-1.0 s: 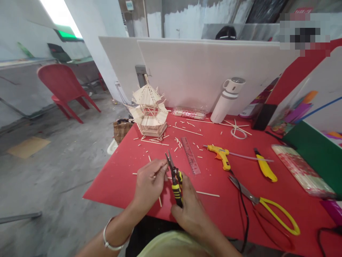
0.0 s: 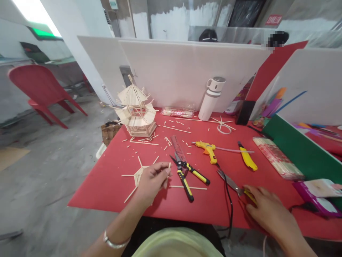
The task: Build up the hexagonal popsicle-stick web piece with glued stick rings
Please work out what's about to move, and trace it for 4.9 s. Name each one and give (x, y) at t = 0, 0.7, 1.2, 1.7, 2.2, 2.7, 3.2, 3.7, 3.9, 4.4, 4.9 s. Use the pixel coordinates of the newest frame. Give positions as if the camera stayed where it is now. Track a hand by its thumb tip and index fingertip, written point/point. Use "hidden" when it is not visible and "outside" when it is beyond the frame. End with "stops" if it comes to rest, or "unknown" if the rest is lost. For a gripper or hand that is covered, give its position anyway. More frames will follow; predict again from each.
scissors with red and yellow handles: (243, 195) (295, 227) (167, 206) (160, 195) (162, 193) (165, 191) (165, 190) (164, 187) (165, 187) (164, 183) (188, 174)
short wooden stick piece: (169, 166) (214, 188) (152, 183) (149, 178) (149, 179) (152, 180) (153, 180) (154, 178) (155, 177) (154, 173) (149, 166)
left hand: (172, 170)/(170, 168) (219, 193)/(215, 191) (154, 182)/(158, 193) (151, 179)/(155, 188) (151, 181)/(155, 191) (154, 182)/(158, 191) (155, 181)/(160, 189) (155, 179)/(162, 185) (155, 179)/(161, 184) (154, 175)/(159, 176) (147, 170)/(150, 168)
right hand: (252, 203)/(246, 188) (274, 224)/(282, 212) (166, 204)/(173, 175) (162, 199)/(165, 175) (167, 201)/(164, 176) (167, 204)/(165, 177) (167, 203)/(164, 176) (165, 200)/(163, 174) (165, 199)/(163, 173) (166, 194)/(163, 170) (187, 179)/(188, 163)

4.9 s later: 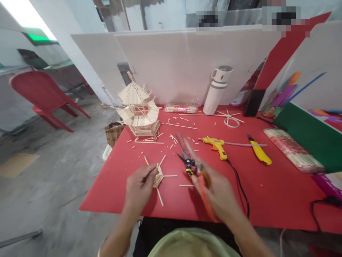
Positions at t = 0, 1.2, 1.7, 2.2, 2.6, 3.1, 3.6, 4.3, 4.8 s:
scissors with red and yellow handles: (200, 173) (172, 129) stops
short wooden stick piece: (157, 166) (151, 162) (155, 165) (154, 165) (155, 166) (152, 167) stops
left hand: (156, 170)/(159, 168) (151, 161)/(152, 164) (153, 163)/(154, 166) (149, 164)/(152, 168) stops
right hand: (199, 178)/(198, 161) (168, 162)/(168, 156) (163, 188)/(158, 184) stops

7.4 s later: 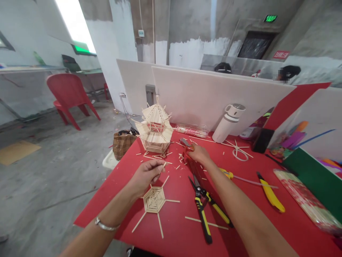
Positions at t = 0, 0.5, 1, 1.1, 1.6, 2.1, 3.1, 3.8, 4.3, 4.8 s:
scissors with red and yellow handles: (189, 150) (187, 185) (182, 188) (183, 188) (182, 190) (182, 190) (181, 192) (185, 167) stops
short wooden stick piece: (164, 165) (167, 167) (165, 172) (166, 173) (165, 173) (165, 173) (165, 174) (164, 174) (160, 183) (159, 185)
left hand: (166, 168)/(165, 165) (169, 170)/(167, 168) (170, 176)/(168, 177) (171, 176)/(168, 177) (167, 177)/(165, 180) (166, 177)/(166, 180) (168, 177)/(167, 180) (165, 176)/(163, 179) (158, 183)/(157, 185) (156, 185)/(157, 188)
right hand: (189, 151)/(193, 147) (182, 189)/(184, 169) (177, 198)/(181, 175) (177, 198)/(182, 175) (178, 197)/(181, 177) (178, 198)/(181, 177) (176, 200)/(178, 179) (183, 168)/(188, 165) (173, 206)/(168, 201) (174, 202)/(169, 199)

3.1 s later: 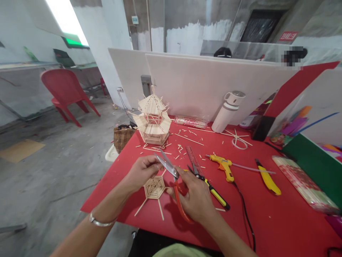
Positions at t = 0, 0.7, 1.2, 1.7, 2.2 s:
scissors with red and yellow handles: (177, 179) (183, 156) stops
short wooden stick piece: (161, 163) (162, 164) (158, 172) stops
left hand: (164, 166)/(163, 169) (163, 165)/(161, 168) (157, 172)/(156, 174) (155, 175)/(156, 177) (156, 175)/(157, 177)
right hand: (172, 187)/(175, 168) (181, 158)/(186, 155) (172, 193)/(167, 188) (173, 189)/(167, 186) (172, 189)/(167, 185)

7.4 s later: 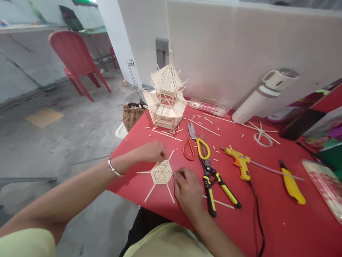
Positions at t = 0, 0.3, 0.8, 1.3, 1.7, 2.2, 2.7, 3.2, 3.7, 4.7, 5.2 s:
short wooden stick piece: hidden (164, 160) (164, 161) (163, 159) (162, 154) (160, 150) (159, 151) (159, 150) stops
yellow hot glue gun: (240, 159) (240, 159) (240, 159) (259, 158) (204, 161) (191, 145) (188, 142) (189, 142) (188, 142) (188, 142) (186, 144)
right hand: (179, 177)/(173, 173) (179, 178)/(175, 170) (241, 168)/(247, 166) (250, 171)/(252, 170) (195, 175)/(209, 175) (190, 154)/(198, 156) (189, 151)/(196, 155) (190, 152)/(196, 154) (188, 149)/(195, 151) (189, 150)/(195, 151) (189, 152)/(194, 153)

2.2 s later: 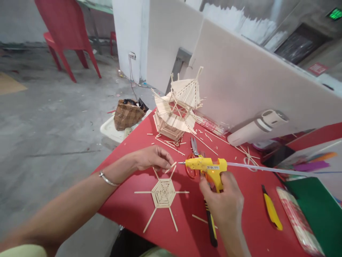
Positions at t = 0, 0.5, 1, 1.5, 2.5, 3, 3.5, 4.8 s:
short wooden stick piece: (172, 166) (169, 167) (170, 165) (170, 165) (170, 166) (170, 163) (171, 157) (171, 157)
yellow hot glue gun: (209, 167) (206, 164) (206, 164) (206, 163) (205, 163) (204, 165) (199, 167) (199, 168)
left hand: (171, 169)/(172, 167) (170, 168)/(171, 165) (170, 167)/(171, 164) (170, 167)/(172, 164) (170, 168)/(171, 166) (171, 164)/(171, 161) (171, 157)/(168, 156) (170, 157)/(167, 157)
right hand: (205, 175)/(212, 180) (204, 173)/(211, 178) (204, 173)/(210, 177) (204, 170)/(210, 173) (204, 171)/(210, 173) (203, 174)/(209, 175) (199, 175)/(204, 174) (200, 174)/(205, 177)

